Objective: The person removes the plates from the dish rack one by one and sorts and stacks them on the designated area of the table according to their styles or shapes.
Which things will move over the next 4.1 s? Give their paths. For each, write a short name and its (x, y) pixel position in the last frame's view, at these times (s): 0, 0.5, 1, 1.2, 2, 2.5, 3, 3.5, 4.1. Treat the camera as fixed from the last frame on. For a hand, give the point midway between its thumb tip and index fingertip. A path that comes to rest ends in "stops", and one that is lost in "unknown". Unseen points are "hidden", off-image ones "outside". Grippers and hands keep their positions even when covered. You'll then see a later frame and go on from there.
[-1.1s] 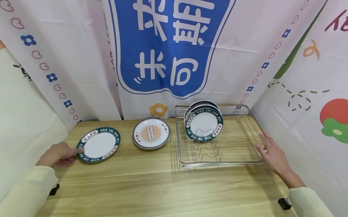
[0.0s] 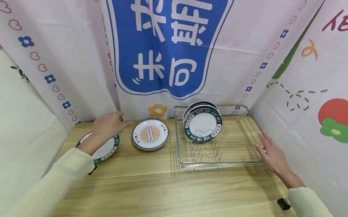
left hand: (124, 119) (158, 117) (183, 116) (188, 115) (191, 116) (190, 119) (190, 122) (189, 121) (188, 118)

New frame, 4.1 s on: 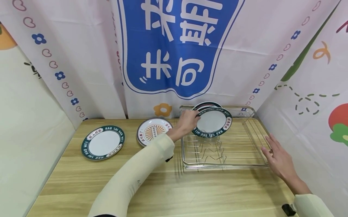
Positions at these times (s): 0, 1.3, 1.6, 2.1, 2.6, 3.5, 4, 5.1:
white plate with green lettered rim: (212, 122) (172, 108) (152, 110) (121, 124) (106, 131) (103, 138) (102, 142) (106, 141)
left hand: (194, 118) (152, 108) (132, 110) (101, 126) (83, 135) unknown

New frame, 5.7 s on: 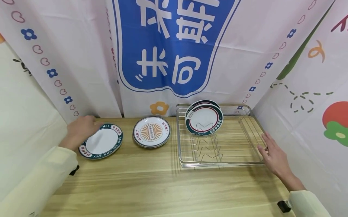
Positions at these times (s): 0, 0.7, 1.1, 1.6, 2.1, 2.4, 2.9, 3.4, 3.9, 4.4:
green-rimmed plate with red ring: (204, 119) (204, 119) (204, 119) (204, 119) (204, 119) (204, 120) (206, 116) (204, 108) (181, 106) (152, 118)
left hand: (95, 123) (161, 109) (185, 109) (194, 110) (193, 112) (192, 114) (193, 110) (191, 103) (165, 101) (134, 115)

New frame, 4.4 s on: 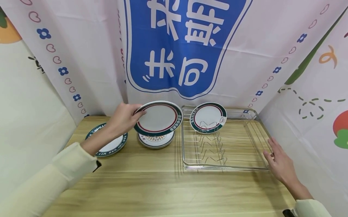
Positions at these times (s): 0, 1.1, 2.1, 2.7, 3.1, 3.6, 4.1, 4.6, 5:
green-rimmed plate with red ring: (158, 118) (137, 168) (139, 175) (141, 176) (142, 177) (145, 176) stops
left hand: (141, 114) (121, 161) (120, 170) (120, 173) (119, 171) (137, 136) (167, 111) (188, 106) (195, 108)

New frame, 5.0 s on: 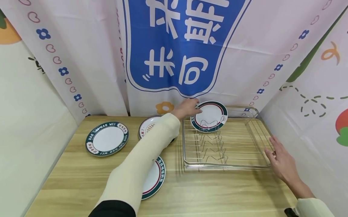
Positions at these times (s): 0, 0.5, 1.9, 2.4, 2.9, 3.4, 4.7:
green-rimmed plate with red ring: (209, 117) (209, 117) (205, 113) (199, 103) (182, 103) (155, 121) (136, 167)
left hand: (195, 107) (198, 106) (190, 109) (181, 102) (164, 101) (134, 122) (118, 164)

